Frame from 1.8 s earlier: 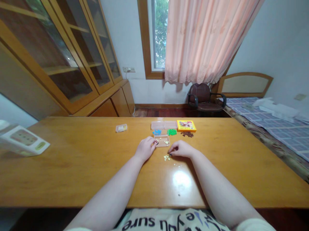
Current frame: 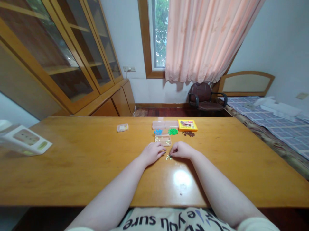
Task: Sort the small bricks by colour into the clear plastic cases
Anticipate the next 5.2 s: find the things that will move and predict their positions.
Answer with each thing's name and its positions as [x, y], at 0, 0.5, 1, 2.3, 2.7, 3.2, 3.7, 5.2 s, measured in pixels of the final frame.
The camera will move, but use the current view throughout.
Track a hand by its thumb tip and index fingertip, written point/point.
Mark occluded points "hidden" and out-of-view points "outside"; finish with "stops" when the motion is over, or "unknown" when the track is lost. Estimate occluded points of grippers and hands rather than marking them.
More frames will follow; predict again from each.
left hand: [164, 152]/[165, 151] [166, 155]/[166, 155] [163, 148]/[163, 148] [158, 144]/[160, 142] [155, 148]/[153, 148] [153, 150]/[153, 152] [159, 143]/[161, 142] [167, 158]/[168, 158]
right hand: [172, 155]/[169, 156] [171, 153]/[171, 155] [170, 146]/[168, 146] [170, 143]/[169, 143] [169, 150]/[167, 151] [169, 157]/[167, 158] [169, 155]/[168, 156] [173, 159]/[171, 159]

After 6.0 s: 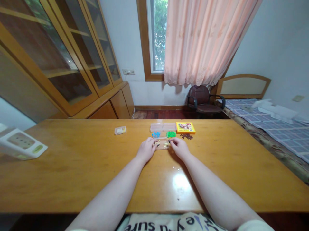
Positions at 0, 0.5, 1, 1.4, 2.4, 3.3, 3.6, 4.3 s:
clear plastic case with hinged lid: [162, 143] [161, 144] [161, 145] [162, 146] [148, 141] [137, 128] stops
clear plastic case with hinged lid: [156, 128] [156, 128] [156, 128] [156, 128] [156, 128] [156, 126] [157, 131] [160, 146]
pile of small blue bricks: [156, 135] [156, 135] [156, 135] [156, 135] [156, 135] [156, 135] [158, 139] [163, 155]
left hand: [157, 145]/[158, 142] [160, 152]/[151, 131] [160, 151]/[152, 131] [158, 151]/[160, 141] [155, 151]/[151, 141] [160, 136]/[159, 128] [160, 144]/[159, 133] [166, 166]/[163, 149]
right hand: [170, 142]/[169, 142] [167, 146]/[170, 132] [167, 145]/[170, 132] [169, 144]/[165, 145] [169, 144]/[165, 143] stops

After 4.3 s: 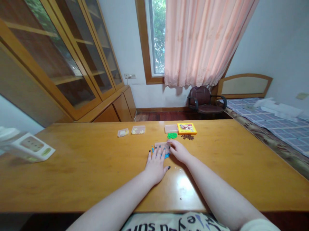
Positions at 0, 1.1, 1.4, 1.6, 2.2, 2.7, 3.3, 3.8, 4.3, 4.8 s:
pile of small blue bricks: [165, 155] [165, 157] [166, 156] [166, 156] [171, 157] [166, 160] stops
left hand: [168, 166]/[165, 150] [170, 168]/[161, 153] [173, 173]/[170, 155] [175, 174]/[172, 156] [174, 172]/[172, 155] [162, 153]/[157, 138] [163, 146]/[159, 140] [163, 147]/[160, 141] [163, 147]/[160, 145] [162, 147]/[161, 146]
right hand: [171, 148]/[166, 142] [169, 149]/[167, 142] [173, 147]/[169, 140] [172, 146]/[167, 141] [170, 147]/[168, 139] [167, 150]/[168, 137] [167, 150]/[168, 138] [166, 149]/[168, 139] [168, 148]/[171, 150] [169, 148]/[170, 153]

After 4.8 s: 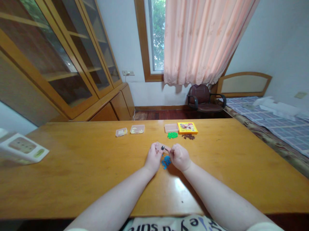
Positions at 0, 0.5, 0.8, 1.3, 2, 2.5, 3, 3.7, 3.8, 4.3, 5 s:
clear plastic case with hinged lid: [164, 149] [164, 148] [166, 148] [166, 143] [166, 143] [167, 146] [166, 144] stops
left hand: [163, 147]/[161, 146] [163, 147]/[162, 147] [163, 148]/[160, 143] [161, 147]/[158, 138] [163, 151]/[160, 137] [165, 153]/[158, 135] [164, 152]/[163, 140] [159, 148]/[158, 140] [158, 148]/[159, 141] [158, 150]/[160, 149] [161, 155]/[162, 156]
right hand: [170, 149]/[171, 154] [171, 147]/[171, 153] [173, 146]/[175, 148] [174, 145]/[172, 138] [168, 149]/[168, 135] [174, 144]/[166, 140] [173, 144]/[169, 137] [172, 145]/[170, 140] [174, 143]/[173, 142] [172, 150]/[171, 148] [176, 157]/[173, 156]

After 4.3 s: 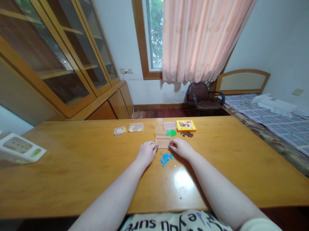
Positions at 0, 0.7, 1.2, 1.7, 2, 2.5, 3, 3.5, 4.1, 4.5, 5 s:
left hand: [156, 148]/[158, 148] [160, 153]/[161, 154] [160, 151]/[159, 152] [158, 147]/[159, 146] [157, 148]/[158, 148] [159, 149]/[160, 148] [161, 160]/[161, 159] [159, 159]/[159, 158] [157, 159]/[157, 159] [159, 152]/[157, 153] [148, 143]/[148, 143]
right hand: [171, 148]/[170, 146] [175, 155]/[171, 154] [174, 153]/[173, 155] [172, 143]/[170, 141] [174, 158]/[174, 155] [172, 156]/[170, 155] [173, 158]/[170, 155] [173, 157]/[170, 159] [171, 145]/[169, 144] [165, 159]/[160, 157] [164, 159]/[162, 159]

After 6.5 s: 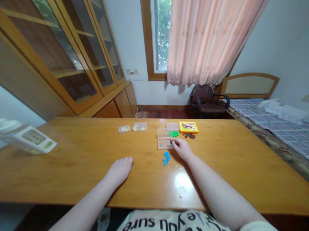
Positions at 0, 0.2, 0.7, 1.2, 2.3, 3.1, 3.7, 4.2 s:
left hand: [130, 163]/[130, 166] [148, 148]/[146, 150] [159, 148]/[161, 149] [161, 158]/[164, 158] [160, 143]/[161, 143] [162, 153]/[163, 153] [159, 152]/[162, 152] [160, 153]/[160, 153]
right hand: [173, 143]/[170, 142] [173, 143]/[171, 142] [169, 152]/[167, 153] [172, 153]/[169, 153] [171, 153]/[168, 154] [171, 152]/[171, 154] [171, 153]/[170, 155] [171, 146]/[169, 144]

